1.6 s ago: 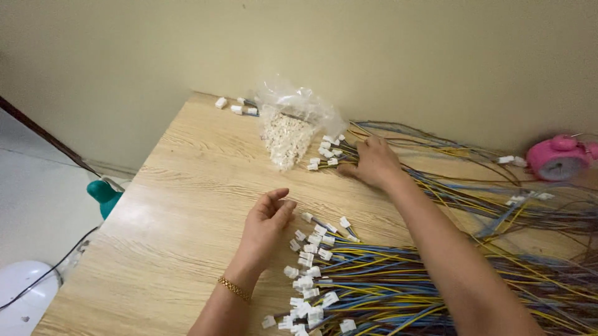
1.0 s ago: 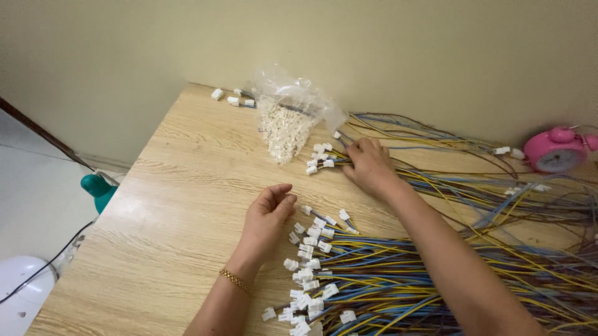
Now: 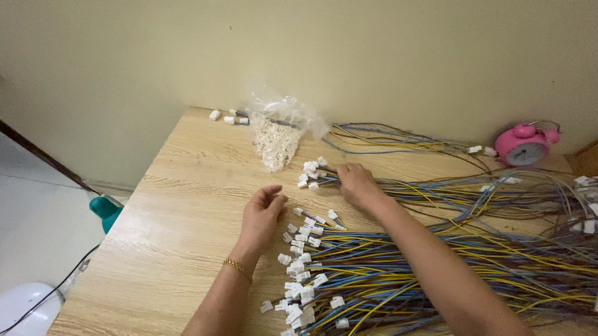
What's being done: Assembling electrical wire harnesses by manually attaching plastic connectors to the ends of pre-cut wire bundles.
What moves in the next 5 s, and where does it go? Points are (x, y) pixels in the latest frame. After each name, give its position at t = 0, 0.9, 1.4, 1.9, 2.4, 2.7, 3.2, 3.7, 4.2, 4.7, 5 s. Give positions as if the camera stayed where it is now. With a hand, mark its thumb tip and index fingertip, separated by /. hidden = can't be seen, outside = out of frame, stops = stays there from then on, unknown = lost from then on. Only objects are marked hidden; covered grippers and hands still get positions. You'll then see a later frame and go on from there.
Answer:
small bundle of colored wires with white connectors: (441, 194) outside hidden hidden outside outside outside outside outside outside outside
left hand: (284, 196)/(283, 188) (442, 309)/(447, 227) outside/(519, 251) outside unknown
right hand: (344, 183)/(343, 174) outside outside unknown

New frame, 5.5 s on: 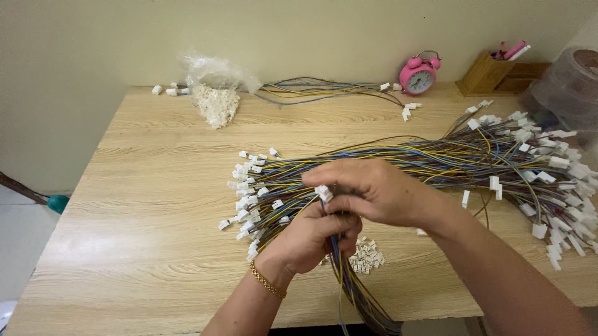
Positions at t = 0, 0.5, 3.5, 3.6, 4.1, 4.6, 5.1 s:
small bundle of colored wires with white connectors: (344, 273) (344, 268) hidden (317, 191) (330, 267) (324, 282) (314, 288)
thin rubber band: hidden hidden hidden hidden (331, 196) (358, 216) hidden
left hand: (352, 219)/(349, 223) (345, 208)/(344, 209) unknown
right hand: (331, 209)/(306, 179) (333, 191)/(312, 183) (389, 87)/(394, 89) (374, 101)/(379, 102) (342, 195)/(339, 183) (400, 202)/(392, 212) (326, 248)/(302, 218)

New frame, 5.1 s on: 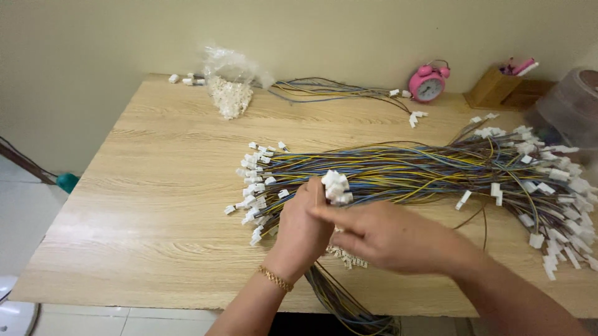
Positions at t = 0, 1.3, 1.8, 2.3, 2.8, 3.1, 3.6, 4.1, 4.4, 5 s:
small bundle of colored wires with white connectors: (320, 278) (320, 272) (374, 284) (425, 223) outside outside outside outside outside outside
left hand: (326, 204)/(319, 195) (334, 224)/(337, 212) (368, 269)/(366, 261) (402, 57)/(429, 112) outside/(1, 55) outside outside outside outside (56, 316)/(53, 308)
right hand: (337, 239)/(314, 209) (328, 208)/(327, 202) (339, 254)/(325, 196) outside/(444, 320) outside/(321, 329) outside outside (178, 331)/(169, 332) (168, 334)/(160, 334) outside

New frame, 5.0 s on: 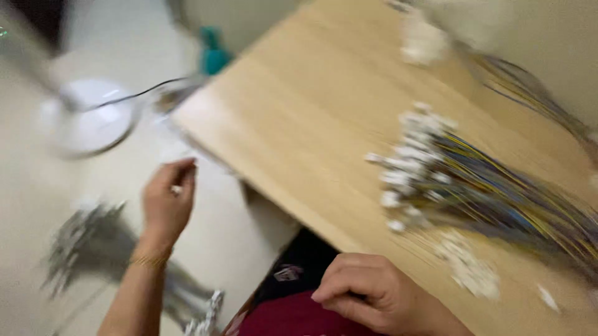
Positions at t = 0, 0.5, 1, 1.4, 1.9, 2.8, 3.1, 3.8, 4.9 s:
large bundle of colored wires with white connectors: (533, 215) (533, 215) (533, 215) (533, 215) (549, 217) (584, 194) stops
blue, yellow and brown wire harness: hidden hidden hidden hidden (505, 233) (514, 197) (532, 198) (528, 204) (544, 201)
blue, yellow and brown wire harness: hidden hidden hidden hidden (479, 218) (498, 180) (523, 186) (524, 191) hidden
left hand: (195, 176)/(195, 167) (420, 249)/(412, 221) (418, 192)/(418, 182) (411, 163)/(410, 154) (420, 194)/(445, 172) (454, 182)/(452, 176) (469, 169)/(473, 165) (459, 171)/(460, 168) (459, 155)/(464, 151)
right hand: (332, 301)/(326, 295) (546, 319)/(548, 310) (544, 291)/(545, 281) (554, 289)/(555, 281) (518, 231)/(544, 208) (595, 302)/(597, 296) (575, 291)/(581, 283) outside (551, 270)/(550, 262)

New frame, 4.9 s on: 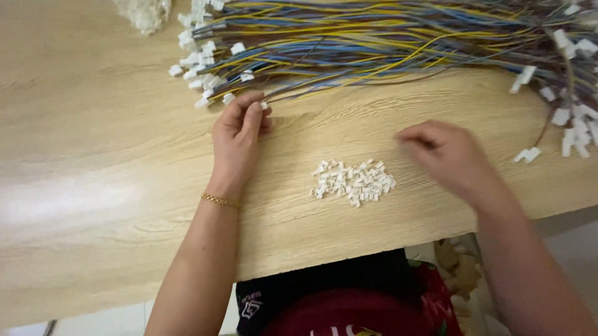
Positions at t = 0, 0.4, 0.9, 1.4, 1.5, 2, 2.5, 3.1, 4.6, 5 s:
blue, yellow and brown wire harness: (374, 79) (377, 86) (378, 85) (389, 97) (387, 93) (381, 99) (375, 87) (385, 119) (374, 105) (379, 99)
tiny white plastic clip: hidden hidden hidden hidden hidden (300, 108) (293, 119) (289, 116) (287, 126) (291, 121)
left hand: (259, 105)/(263, 95) (263, 108)/(267, 102) (264, 106)/(266, 97) (264, 111)/(269, 104) (262, 112)/(266, 102) (259, 112)/(269, 107) (261, 116)/(269, 104) (259, 112)/(269, 116) (247, 114)/(257, 122) (258, 118)/(265, 127)
right hand: (409, 144)/(406, 137) (316, 203)/(310, 175) (311, 165)/(311, 156) (288, 156)/(289, 152) (293, 135)/(292, 134) (309, 100)/(294, 103) (298, 121)/(290, 115) (289, 123)/(290, 110) (288, 130)/(288, 118) (293, 124)/(291, 117)

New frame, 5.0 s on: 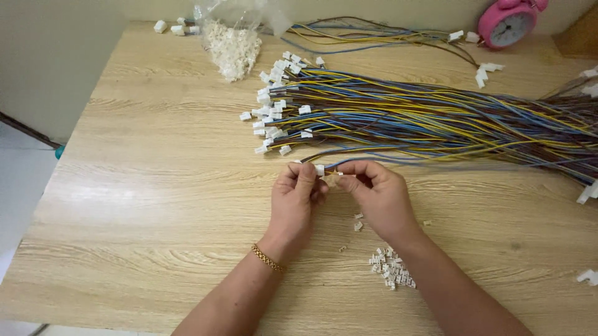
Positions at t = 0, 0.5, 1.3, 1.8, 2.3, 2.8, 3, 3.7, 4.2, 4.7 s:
blue, yellow and brown wire harness: (430, 163) (434, 167) (439, 171) (436, 174) (436, 172) stops
left hand: (309, 166)/(314, 175) (308, 166)/(313, 174) (316, 171)/(320, 177) (318, 167)/(320, 175) (320, 165)/(321, 172) (318, 166)/(321, 171) (318, 165)/(325, 165) (319, 166)/(325, 171) (321, 168)/(326, 171) (323, 172)/(328, 172)

